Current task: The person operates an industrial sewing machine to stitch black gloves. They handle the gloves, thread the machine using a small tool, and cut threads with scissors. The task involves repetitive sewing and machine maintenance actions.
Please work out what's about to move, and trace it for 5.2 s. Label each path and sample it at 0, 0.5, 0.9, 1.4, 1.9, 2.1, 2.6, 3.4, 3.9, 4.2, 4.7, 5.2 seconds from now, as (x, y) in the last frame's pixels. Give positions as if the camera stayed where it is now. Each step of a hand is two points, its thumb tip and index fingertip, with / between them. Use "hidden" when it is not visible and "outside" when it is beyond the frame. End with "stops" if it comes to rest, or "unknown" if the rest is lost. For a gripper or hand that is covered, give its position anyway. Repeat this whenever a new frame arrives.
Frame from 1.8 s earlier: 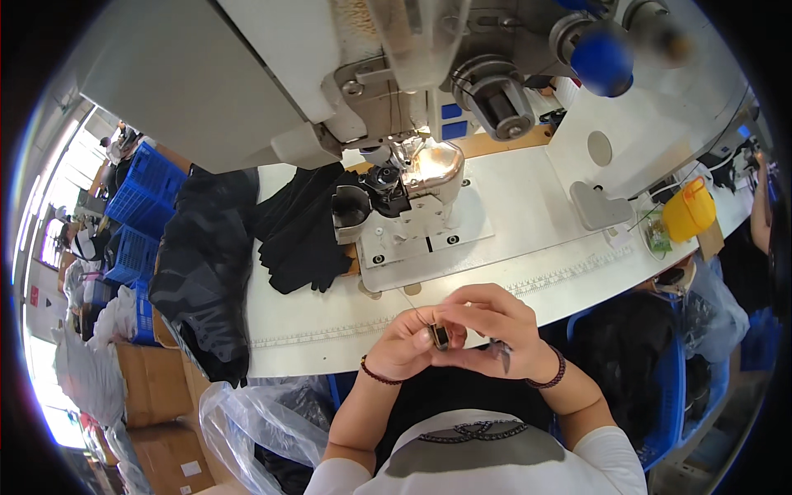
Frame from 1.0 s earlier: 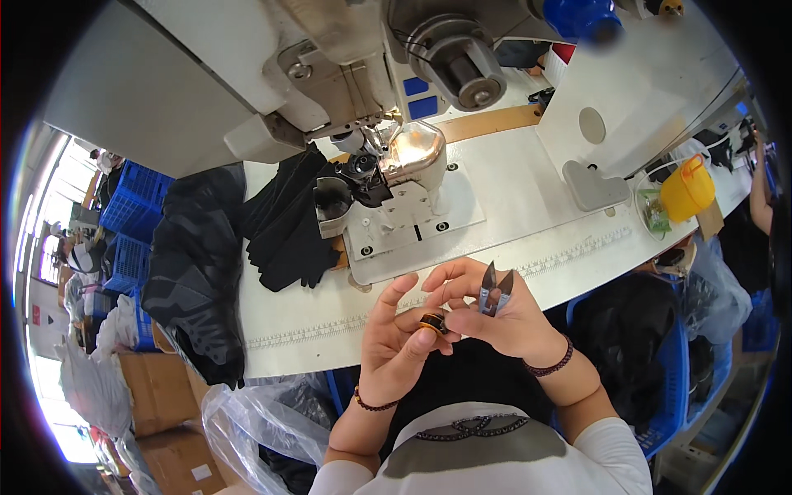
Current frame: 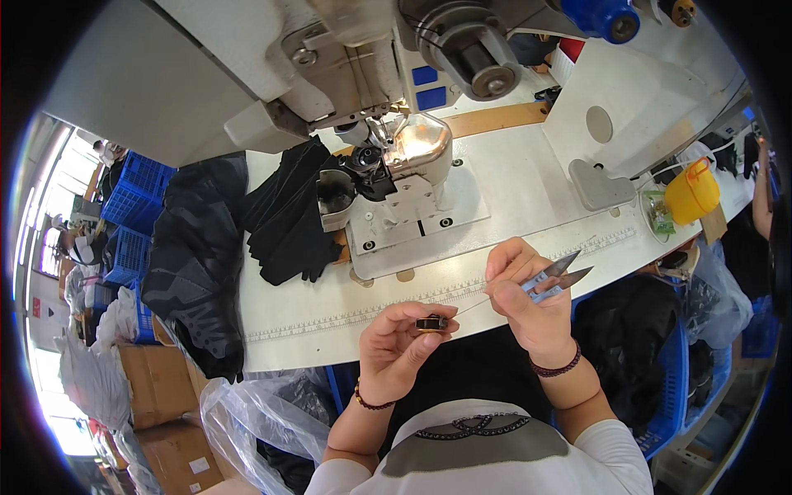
metal bobbin case with yellow bobbin: (431, 324) (416, 307) (408, 313) (418, 313) (425, 333) (432, 334) (432, 324) (412, 314) (409, 314) (404, 315) (403, 323) (401, 326)
light blue thread snips: (549, 280) (538, 300) (523, 309) (527, 303) (520, 276) (509, 267) (510, 264) (503, 326) (507, 325) (487, 320) (443, 327) (440, 329)
left hand: (431, 341)/(427, 312) (404, 320)/(404, 292) (396, 321)/(393, 303) (397, 318)/(406, 297) (415, 342)/(418, 310) (429, 346)/(430, 317) (430, 332)/(428, 312) (404, 329)/(398, 296) (407, 327)/(396, 298) (396, 327)/(396, 291) (388, 333)/(398, 296) (386, 337)/(397, 300)
right hand: (495, 294)/(494, 295) (483, 317)/(485, 322) (477, 326)/(480, 332) (507, 311)/(498, 324) (510, 270)/(497, 287) (485, 264)/(480, 282) (486, 264)/(487, 281) (456, 338)/(456, 329) (460, 337)/(464, 335) (458, 343)/(466, 298) (449, 339)/(461, 310) (445, 340)/(457, 311)

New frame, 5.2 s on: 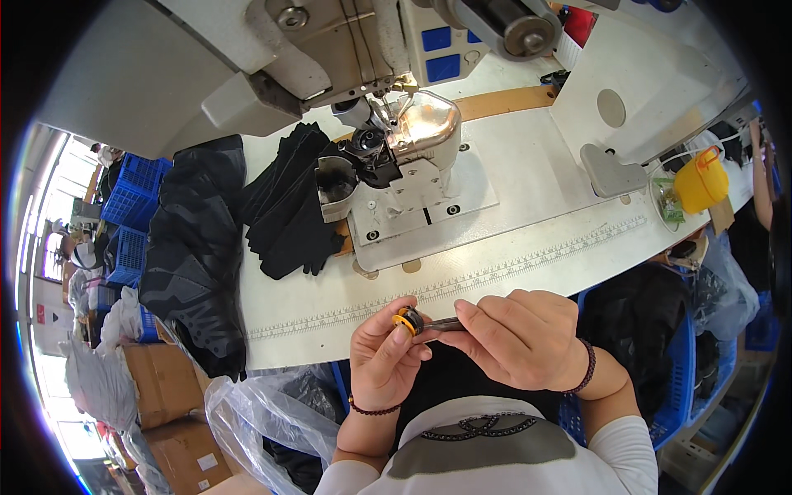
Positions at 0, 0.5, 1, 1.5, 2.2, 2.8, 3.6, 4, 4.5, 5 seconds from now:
metal bobbin case with yellow bobbin: (408, 322) (408, 324) (411, 330) (418, 337) (410, 322) (424, 321) (431, 322) (433, 337) (427, 329) (424, 325)
light blue thread snips: (450, 324) (449, 327) (453, 330) (482, 335) (484, 343) (510, 308) (474, 311) (506, 258) (469, 293) (471, 327)
left hand: (393, 334)/(404, 294) (394, 336)/(403, 297) (410, 342)/(412, 308) (420, 349)/(419, 318) (392, 331)/(408, 299) (410, 333)/(418, 292) (425, 334)/(428, 305) (426, 353)/(436, 324) (421, 344)/(429, 313) (427, 341)/(420, 305)
right hand: (456, 336)/(468, 306) (456, 339)/(469, 309) (460, 340)/(473, 310) (464, 348)/(469, 330) (457, 378)/(446, 291) (465, 307)/(465, 297) (460, 304)/(438, 288) (465, 250)/(475, 245) (448, 300)/(458, 301) (466, 336)/(458, 358)

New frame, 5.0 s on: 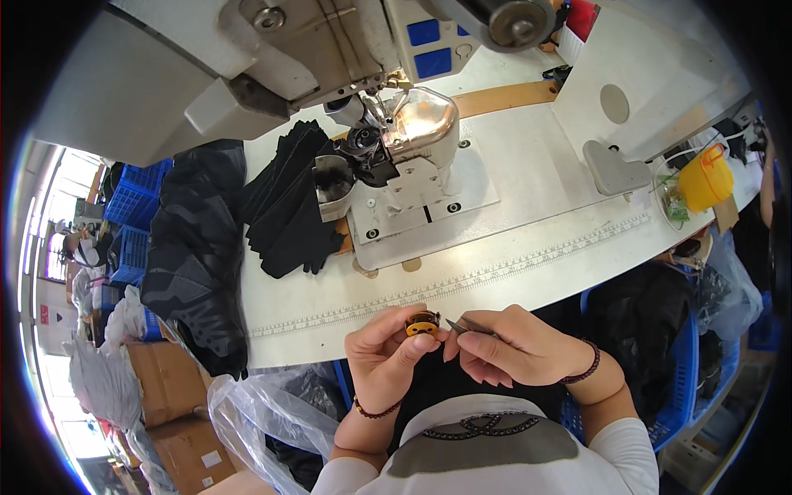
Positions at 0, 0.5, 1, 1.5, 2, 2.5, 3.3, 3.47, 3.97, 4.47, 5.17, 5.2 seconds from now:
metal bobbin case with yellow bobbin: (422, 325) (430, 327) (414, 322) (436, 327) (428, 330) (437, 341) (412, 336) (410, 335) (324, 216) hidden hidden hidden
light blue thread snips: (470, 328) (470, 322) (487, 299) (462, 322) (487, 308) (504, 314) (505, 296) (504, 302) (519, 268) (523, 244) (507, 246) (507, 247)
left hand: (425, 341)/(418, 306) (432, 337)/(421, 309) (404, 336)/(410, 303) (438, 333)/(428, 309) (422, 348)/(433, 316) (427, 353)/(423, 288) (386, 344)/(431, 289) (385, 347)/(431, 289) (327, 222)/(309, 200) (332, 169)/(316, 154) (284, 152)/(269, 146) (280, 152)/(264, 147)
right hand: (464, 337)/(457, 359) (461, 330)/(460, 352) (454, 319)/(441, 303) (462, 322)/(446, 298) (441, 336)/(444, 318) (456, 332)/(453, 319) (471, 291)/(455, 276) (464, 299)/(451, 278) (483, 278)/(481, 257) (493, 248)/(490, 236) (485, 249)/(486, 237) (485, 249)/(486, 237)

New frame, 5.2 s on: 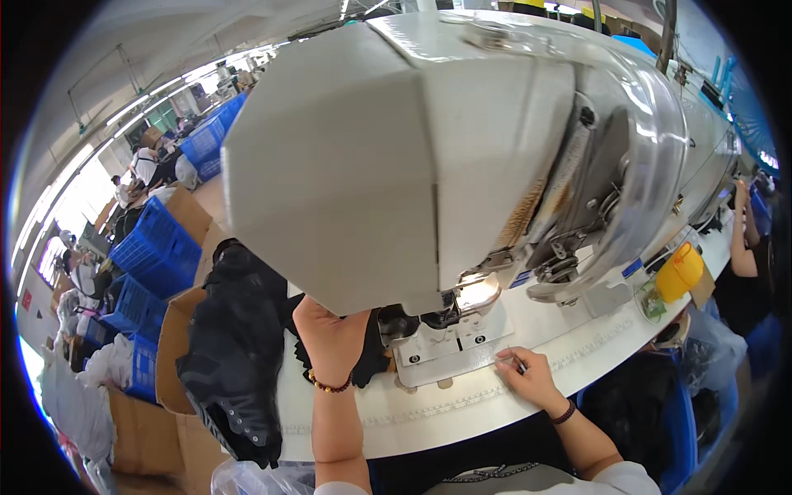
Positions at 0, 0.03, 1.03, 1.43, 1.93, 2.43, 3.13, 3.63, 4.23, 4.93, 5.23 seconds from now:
metal bobbin case with yellow bobbin: hidden hidden (306, 261) (307, 263) (336, 274) hidden hidden (385, 383) (358, 390) stops
light blue thread snips: (519, 364) (519, 364) (516, 371) (513, 371) (509, 373) (505, 363) (519, 363) (486, 333) (494, 322) (489, 313) (495, 315)
left hand: (372, 291)/(361, 284) (369, 291)/(358, 284) (332, 277)/(318, 261) (332, 280)/(318, 266) (351, 291)/(340, 279) (367, 299)/(360, 292) (384, 332)/(374, 321) (384, 393)/(382, 383) (365, 403)/(361, 394) (345, 399)/(335, 389) (354, 385)/(344, 374)
right hand: (501, 368)/(502, 358) (501, 367)/(502, 358) (502, 369)/(504, 362) (501, 370)/(503, 363) (498, 372)/(499, 365) (497, 372)/(503, 345) (503, 372)/(509, 358) (499, 348)/(504, 326) (476, 322)/(489, 309) (462, 315)/(477, 307) (473, 314)/(484, 310)

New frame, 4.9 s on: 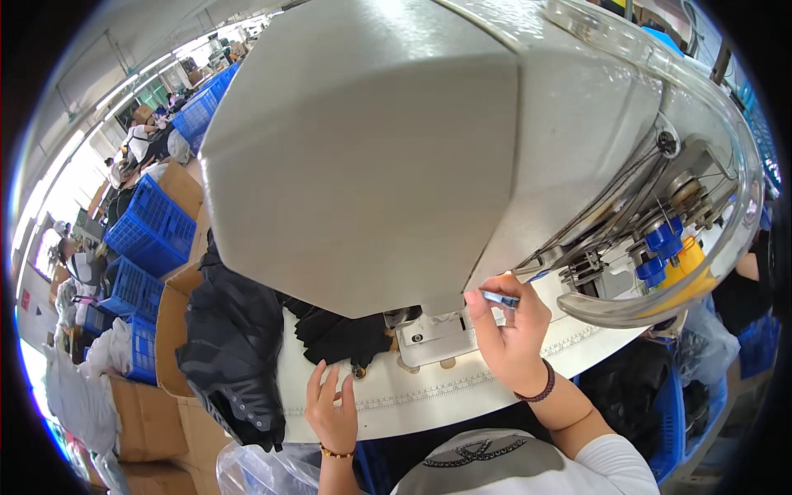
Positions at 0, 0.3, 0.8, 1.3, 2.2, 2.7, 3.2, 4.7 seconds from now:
light blue thread snips: (497, 298) (502, 299) (499, 307) (503, 308) (502, 307) (503, 307) (525, 323) (489, 328)
left hand: (347, 379)/(337, 369) (356, 366)/(347, 356) (407, 310)/(407, 300) (410, 297)/(412, 297) (397, 257)/(399, 252) (405, 258)/(408, 253) (402, 253)/(404, 247) (402, 261)/(405, 252)
right hand: (469, 299)/(485, 291) (480, 298)/(491, 294) (481, 303)/(492, 299) (492, 307)/(500, 300) (493, 308)/(500, 303) (497, 308)/(501, 302) (528, 326)/(532, 320) (468, 319)/(483, 311)

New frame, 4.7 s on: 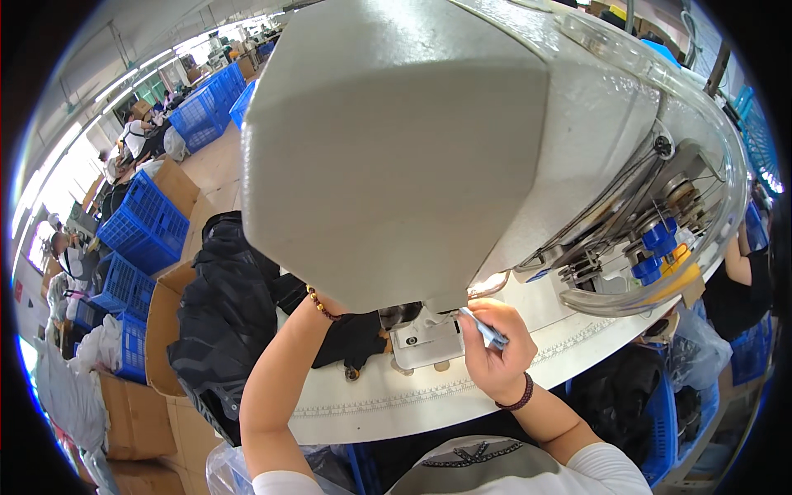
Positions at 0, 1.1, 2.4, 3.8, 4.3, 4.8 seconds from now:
light blue thread snips: (485, 330) (526, 323) (523, 330) (473, 337) (482, 357) (534, 353)
left hand: (399, 264)/(401, 255) (399, 277)/(401, 266) (391, 295)/(396, 271) (426, 286)/(432, 268) (402, 289)/(413, 272) (454, 359)/(462, 360)
right hand: (465, 321)/(480, 314) (523, 328)/(530, 320) (509, 331)/(521, 321) (457, 336)/(470, 321) (468, 369)/(486, 359) (516, 352)/(506, 340)

